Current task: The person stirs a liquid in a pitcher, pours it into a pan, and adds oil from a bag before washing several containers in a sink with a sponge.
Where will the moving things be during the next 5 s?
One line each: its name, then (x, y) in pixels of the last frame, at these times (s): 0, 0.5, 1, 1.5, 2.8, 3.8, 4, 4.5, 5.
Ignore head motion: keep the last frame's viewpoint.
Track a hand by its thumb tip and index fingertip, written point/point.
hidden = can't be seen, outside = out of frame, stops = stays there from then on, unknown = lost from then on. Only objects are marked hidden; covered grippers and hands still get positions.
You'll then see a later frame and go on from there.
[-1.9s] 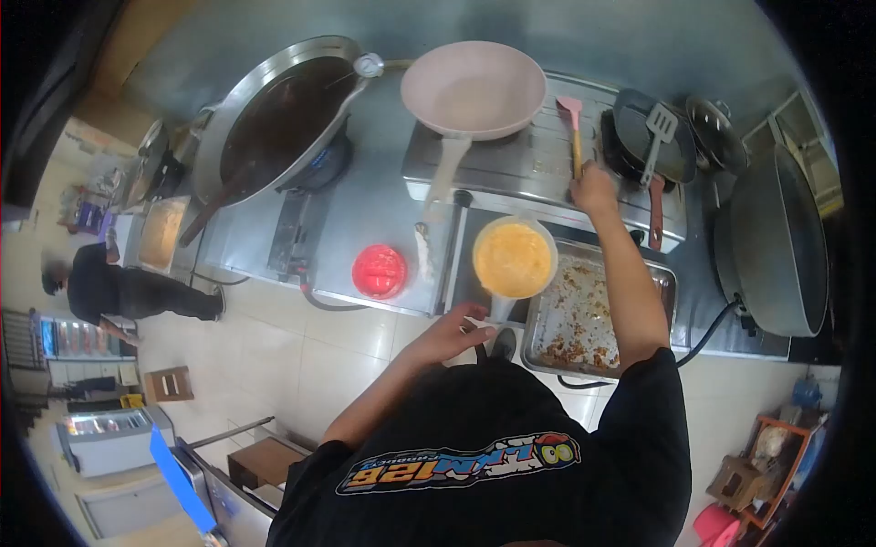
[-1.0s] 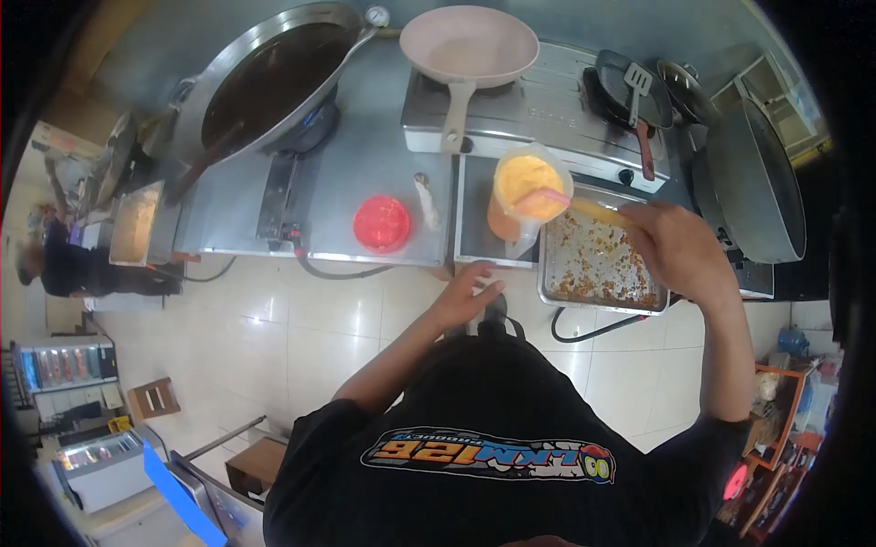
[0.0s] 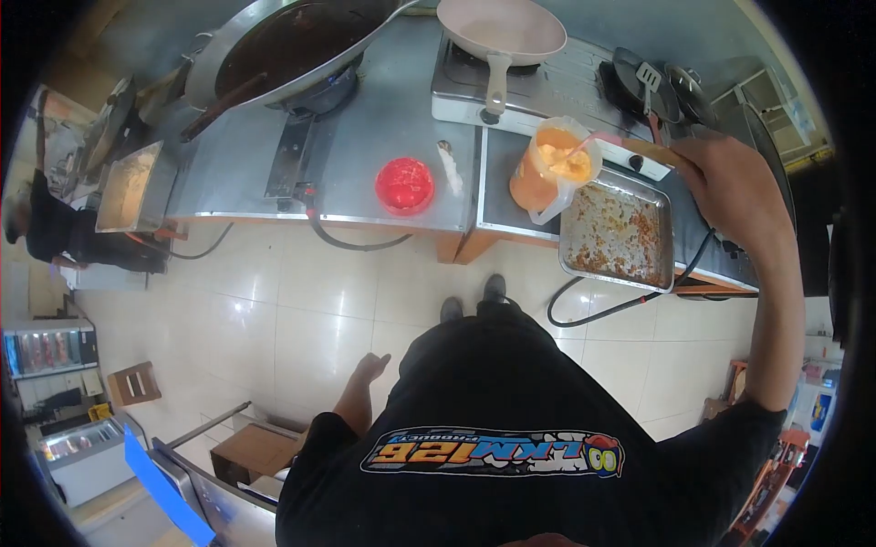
pink spatula with wooden handle: (623, 141) (608, 168) (596, 160) (622, 158) (609, 147) (599, 179) (606, 157) (623, 179) (634, 157)
left hand: (391, 356)/(378, 366) (382, 343)/(373, 357) (379, 352)/(373, 370) (381, 352)/(377, 369) (384, 348)/(376, 360) (390, 346)/(385, 364) (389, 345)/(385, 364) (386, 357)/(381, 375) (416, 359)/(411, 378)
right hand: (692, 162)/(687, 159) (646, 182)/(639, 176) (637, 174)/(629, 166) (676, 168)/(673, 167) (648, 163)/(646, 161) (630, 175)/(629, 170) (637, 159)/(637, 155) (660, 180)/(659, 176) (667, 161)/(661, 157)

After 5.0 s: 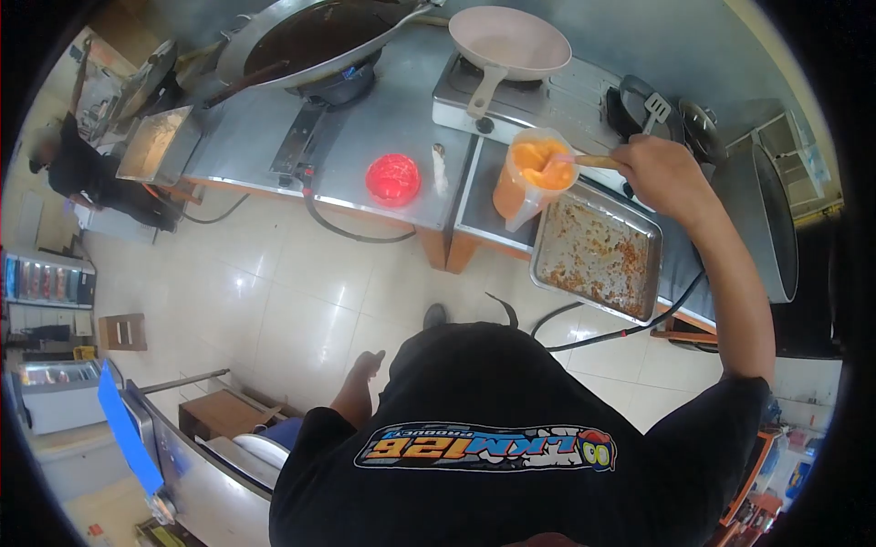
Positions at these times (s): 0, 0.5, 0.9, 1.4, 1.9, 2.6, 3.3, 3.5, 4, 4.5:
pink spatula with wooden handle: (594, 161) (611, 158) (613, 175) (597, 183) (618, 180) (585, 151) (608, 161) (585, 147) (580, 151) (617, 174)
left hand: (382, 350)/(375, 368) (397, 361)/(390, 379) (394, 360)/(386, 379) stops
right hand: (629, 167)/(626, 164) (656, 166)/(647, 157) (653, 181)/(646, 175) (630, 189)/(625, 182) (657, 184)/(653, 183) (622, 160)/(615, 151) (651, 173)/(644, 164) (627, 162)/(621, 151) (625, 162)/(615, 149) (664, 180)/(659, 171)

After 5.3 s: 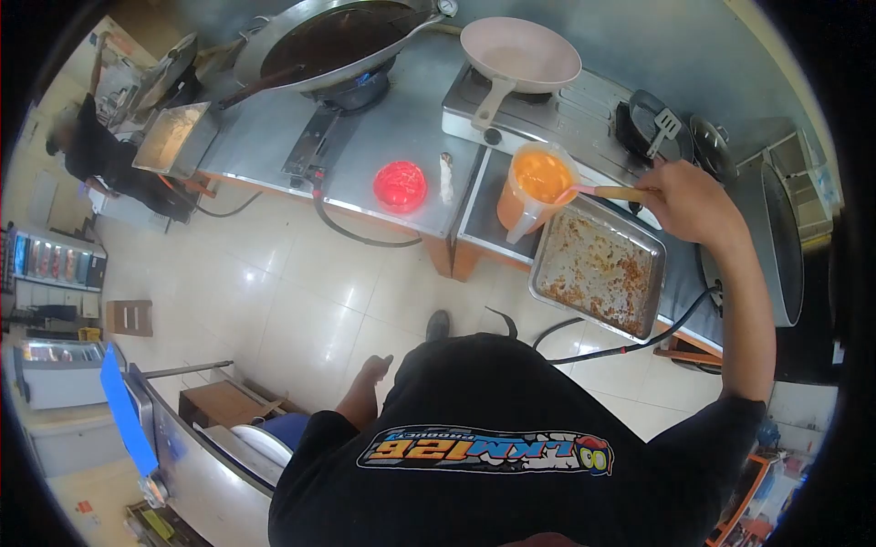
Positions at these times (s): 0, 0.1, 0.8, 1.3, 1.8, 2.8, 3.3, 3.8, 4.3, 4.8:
pink spatula with wooden handle: (608, 193) (610, 191) (615, 176) (594, 229) (592, 240) (606, 149) (594, 150) stops
steel tray with crumbs: (598, 267) (598, 267) (598, 267) (598, 267) (598, 267) (598, 267) (598, 267) (593, 272) (636, 328) (532, 270)
left hand: (391, 355)/(383, 373) (392, 358)/(383, 375) (395, 353)/(386, 371) (393, 348)/(381, 365) (399, 328)/(385, 346) (360, 312)/(351, 327) (362, 342)/(349, 354) (410, 326)/(397, 345) (585, 316)/(569, 320) (313, 278)/(380, 270)
right hand: (651, 198)/(650, 193) (655, 199)/(650, 192) (674, 197)/(663, 181) (634, 284)/(635, 264) (618, 300)/(622, 280) (592, 177)/(606, 169) (620, 222)/(636, 224) (635, 331)/(629, 342) (678, 397)/(679, 394) (647, 334)/(644, 312)

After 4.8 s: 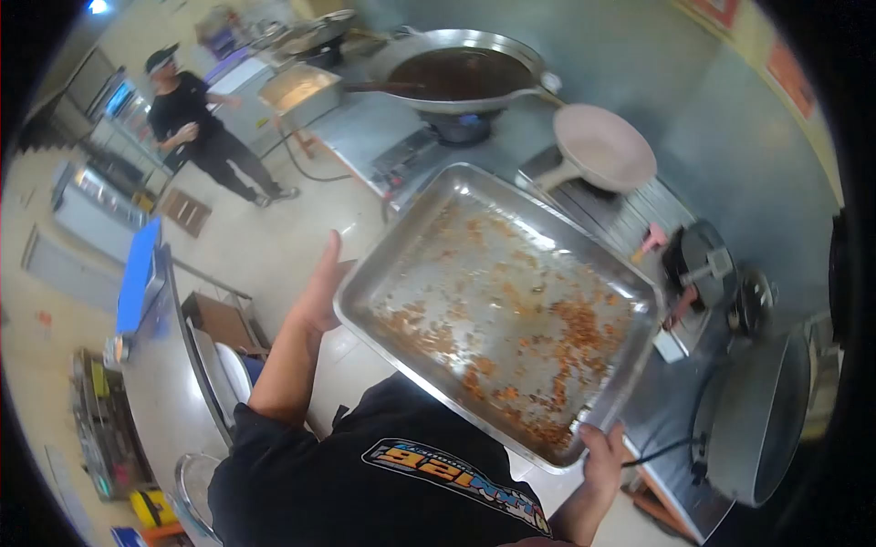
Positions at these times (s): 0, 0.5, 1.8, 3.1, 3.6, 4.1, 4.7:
steel tray with crumbs: (498, 315) (330, 198) (362, 112) stops
left hand: (334, 234)/(387, 260) (324, 364)/(321, 372) (300, 362)/(297, 366) (666, 441)/(657, 439) (619, 447)/(616, 438) (577, 500)/(567, 488) (540, 506)/(523, 492)
right hand: (583, 429)/(593, 411) (360, 229)/(361, 240) (427, 326)/(426, 324) outside (770, 466)/(767, 467) (797, 425)/(799, 424) unknown

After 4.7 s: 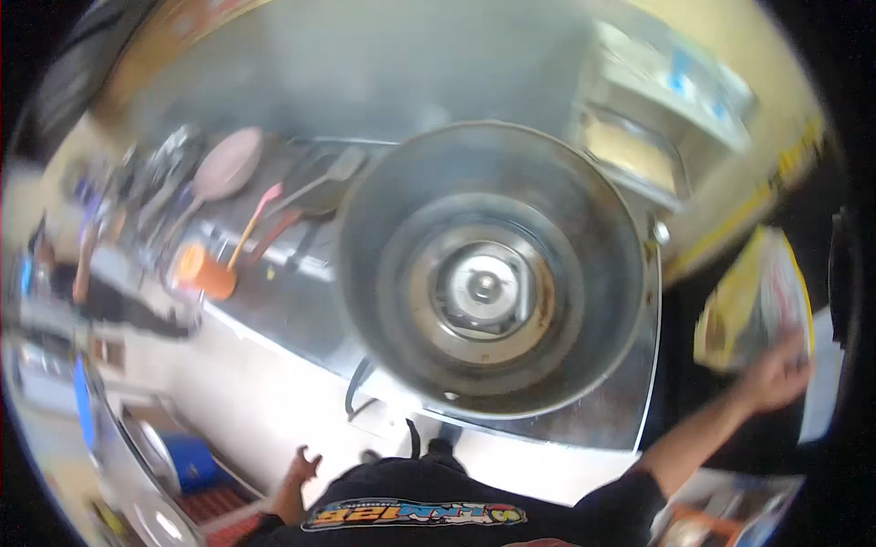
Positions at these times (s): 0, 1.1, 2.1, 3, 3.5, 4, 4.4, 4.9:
yellow and clear cooking oil pouch: (753, 304) (103, 325) (206, 169) (214, 149) (210, 137) (203, 138) (215, 143) (265, 132)
left hand: (320, 458)/(303, 448) (146, 367)/(151, 343) (179, 196)/(197, 201) (166, 180)/(185, 181) (159, 175)/(176, 170) (167, 183)/(190, 182) (173, 192)/(198, 193) (154, 203)/(187, 195)
right hand: (798, 331)/(798, 335) (80, 300)/(86, 298) (201, 133)/(207, 125) (208, 115)/(215, 111) (202, 105)/(209, 100) (183, 99)/(192, 87) (191, 105)/(198, 94) (217, 117)/(226, 108)

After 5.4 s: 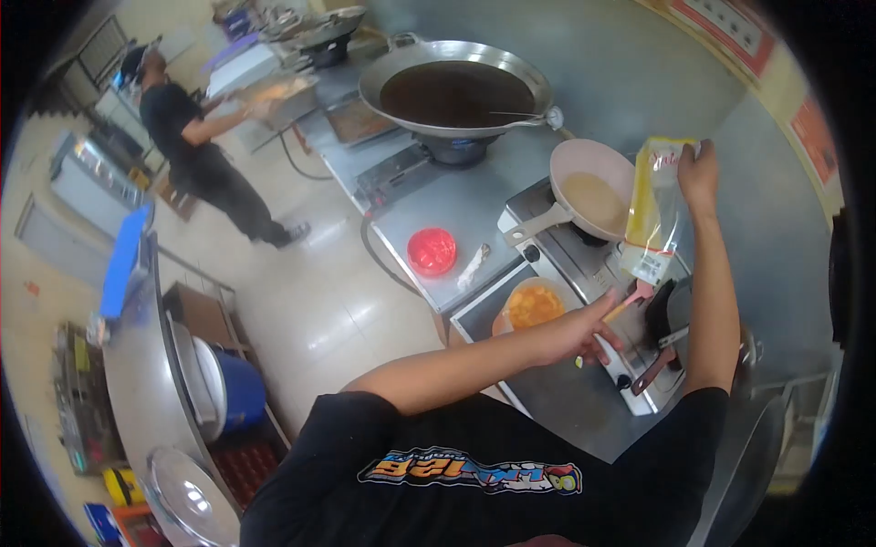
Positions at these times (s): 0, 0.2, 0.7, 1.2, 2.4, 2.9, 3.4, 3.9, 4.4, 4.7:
yellow and clear cooking oil pouch: (657, 209) (684, 201) (575, 502) outside (733, 498) (719, 507) (719, 507) hidden hidden hidden
left hand: (609, 289)/(615, 307) (502, 348)/(537, 361) (338, 412)/(329, 418) (420, 410)/(402, 417) (560, 525)/(553, 519) outside outside outside outside outside
right hand: (689, 144)/(695, 142) (737, 178)/(744, 185) (600, 545)/(601, 541) outside (719, 546)/(721, 542) outside outside outside outside outside

